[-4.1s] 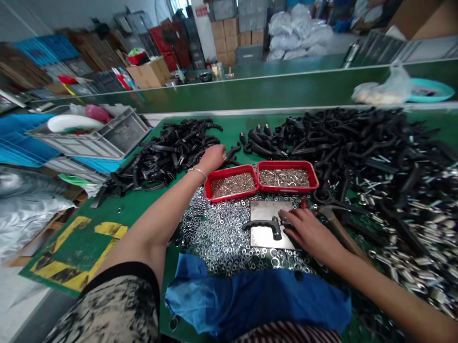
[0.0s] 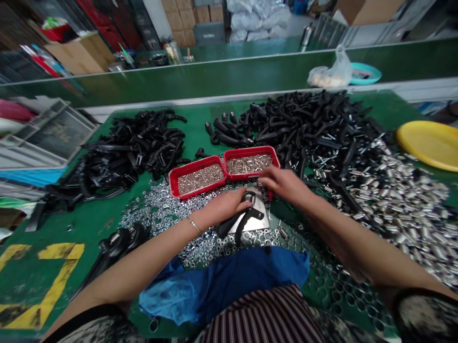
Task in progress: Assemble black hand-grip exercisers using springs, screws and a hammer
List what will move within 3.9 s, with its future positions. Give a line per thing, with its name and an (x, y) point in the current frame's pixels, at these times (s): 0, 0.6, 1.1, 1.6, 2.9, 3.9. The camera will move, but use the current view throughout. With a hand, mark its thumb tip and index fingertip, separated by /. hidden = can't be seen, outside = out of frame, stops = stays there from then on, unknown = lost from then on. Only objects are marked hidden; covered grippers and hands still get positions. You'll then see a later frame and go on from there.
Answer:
wooden-handled hammer: (311, 217) (311, 217) (311, 217) hidden (309, 215) (319, 204)
black hooked grip handle: (233, 218) (230, 215) (230, 215) (230, 215) (240, 204) (254, 219)
left hand: (250, 202)/(246, 194) (235, 162)/(235, 166) (226, 165)/(231, 162) (229, 202)/(233, 201) (249, 222)/(249, 210) (242, 212)/(237, 199)
right hand: (260, 179)/(259, 180) (249, 158)/(248, 159) (257, 161)/(261, 157) (267, 204)/(264, 205) (299, 208)/(308, 209) (280, 192)/(282, 190)

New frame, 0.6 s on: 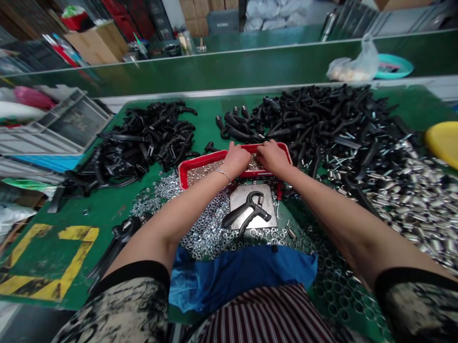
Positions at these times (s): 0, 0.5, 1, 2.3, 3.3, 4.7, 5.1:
wooden-handled hammer: (329, 228) (329, 228) hidden (320, 219) (331, 206) stops
red-handled screwdriver: (279, 195) (279, 195) (279, 195) (279, 195) (279, 195) (262, 193) (268, 180)
black hooked grip handle: (238, 212) (238, 212) (238, 212) (249, 202) (262, 218) stops
left hand: (245, 158)/(245, 162) (237, 161)/(242, 158) (238, 199)/(242, 198) (258, 220)/(258, 208) (251, 210)/(246, 196) (253, 212)/(246, 200) (252, 211)/(245, 200)
right hand: (260, 155)/(259, 156) (270, 159)/(274, 154) (277, 204)/(274, 204) (310, 210)/(320, 211) (291, 192)/(293, 190) (253, 194)/(259, 192) (262, 181)/(266, 183)

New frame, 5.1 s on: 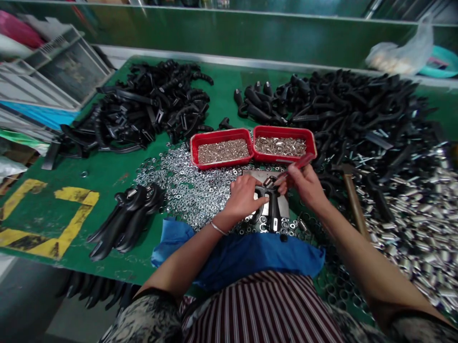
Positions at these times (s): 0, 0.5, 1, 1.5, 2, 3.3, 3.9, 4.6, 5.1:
red-handled screwdriver: (295, 168) (293, 174) (294, 176) (277, 171) (293, 170) (305, 177) (300, 200) stops
left hand: (266, 199)/(259, 187) (266, 199)/(259, 187) (266, 199)/(259, 187) (266, 199)/(258, 187) (266, 199)/(259, 187) (265, 198)/(260, 188) (212, 149)/(211, 151) (212, 148)/(214, 148) (217, 147)/(218, 145)
right hand: (289, 169)/(289, 172) (283, 176)/(289, 176) (283, 177)/(288, 175) (267, 177)/(274, 173) (285, 172)/(288, 174) (302, 178)/(299, 184) (244, 153)/(244, 156) (232, 145)/(230, 144) (236, 142)/(234, 143)

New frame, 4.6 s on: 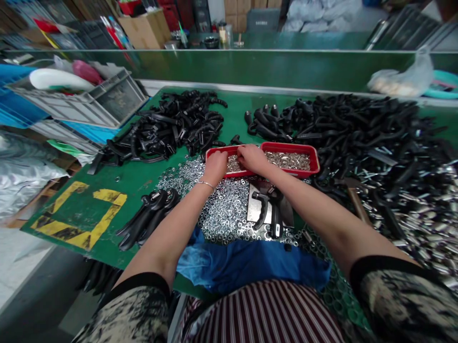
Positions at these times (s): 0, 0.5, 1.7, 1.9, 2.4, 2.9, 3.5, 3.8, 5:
wooden-handled hammer: (361, 211) (361, 211) (361, 211) (361, 211) (361, 211) (361, 211) (361, 211) (361, 211) (390, 209)
left hand: (224, 159)/(225, 159) (228, 159)/(229, 157) (250, 176)/(250, 177) (267, 194)/(264, 195) (272, 200)/(268, 200) (276, 206)/(273, 207) (278, 199)/(274, 199) (281, 198)/(277, 197) (239, 164)/(239, 164)
right hand: (241, 157)/(239, 156) (245, 155)/(243, 155) (272, 200)/(271, 201) (274, 202)/(270, 201) (349, 213)/(345, 206) (311, 229)/(303, 225) (320, 232)/(311, 227) (311, 230)/(303, 227) (372, 213)/(377, 213)

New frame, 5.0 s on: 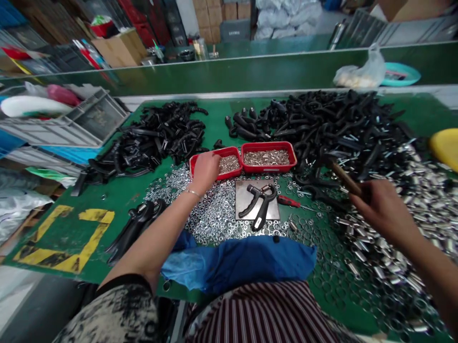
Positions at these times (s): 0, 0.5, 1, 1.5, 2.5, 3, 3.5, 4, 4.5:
wooden-handled hammer: (356, 189) (294, 203) (324, 202) (318, 210) (310, 195) hidden hidden hidden hidden
black T-shaped lever: (252, 202) (252, 202) (249, 206) (251, 206) (256, 197) (240, 203) hidden hidden hidden
black hooked grip handle: (263, 210) (263, 210) (262, 209) (263, 209) (263, 210) (248, 216) hidden hidden hidden
bunch of assembled black grips: (132, 227) (132, 227) (132, 227) (132, 227) (132, 227) (132, 227) (132, 227) (121, 234) (117, 247)
left hand: (221, 167)/(221, 167) (210, 165)/(209, 167) (269, 181)/(269, 185) (272, 182)/(270, 186) (251, 206)/(250, 207) (232, 217)/(229, 217) (110, 229)/(109, 235) (102, 230)/(132, 235) (132, 274)/(135, 252)
right hand: (342, 195)/(347, 194) (298, 214)/(288, 191) (319, 208)/(322, 187) (318, 214)/(316, 197) (309, 204)/(298, 183) unknown

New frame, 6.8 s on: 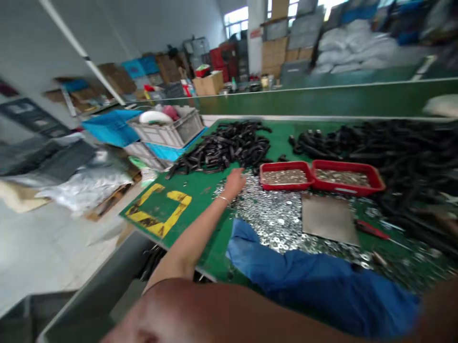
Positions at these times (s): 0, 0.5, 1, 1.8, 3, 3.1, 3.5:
black T-shaped lever: hidden (245, 156) (266, 153) (281, 207) (346, 200) (345, 203) (347, 205)
left hand: (245, 179)/(247, 172) (249, 162)/(247, 158) (284, 158)/(277, 151) (284, 210)/(285, 208) (363, 204)/(357, 201) (359, 205)/(353, 201) (356, 203)/(352, 199)

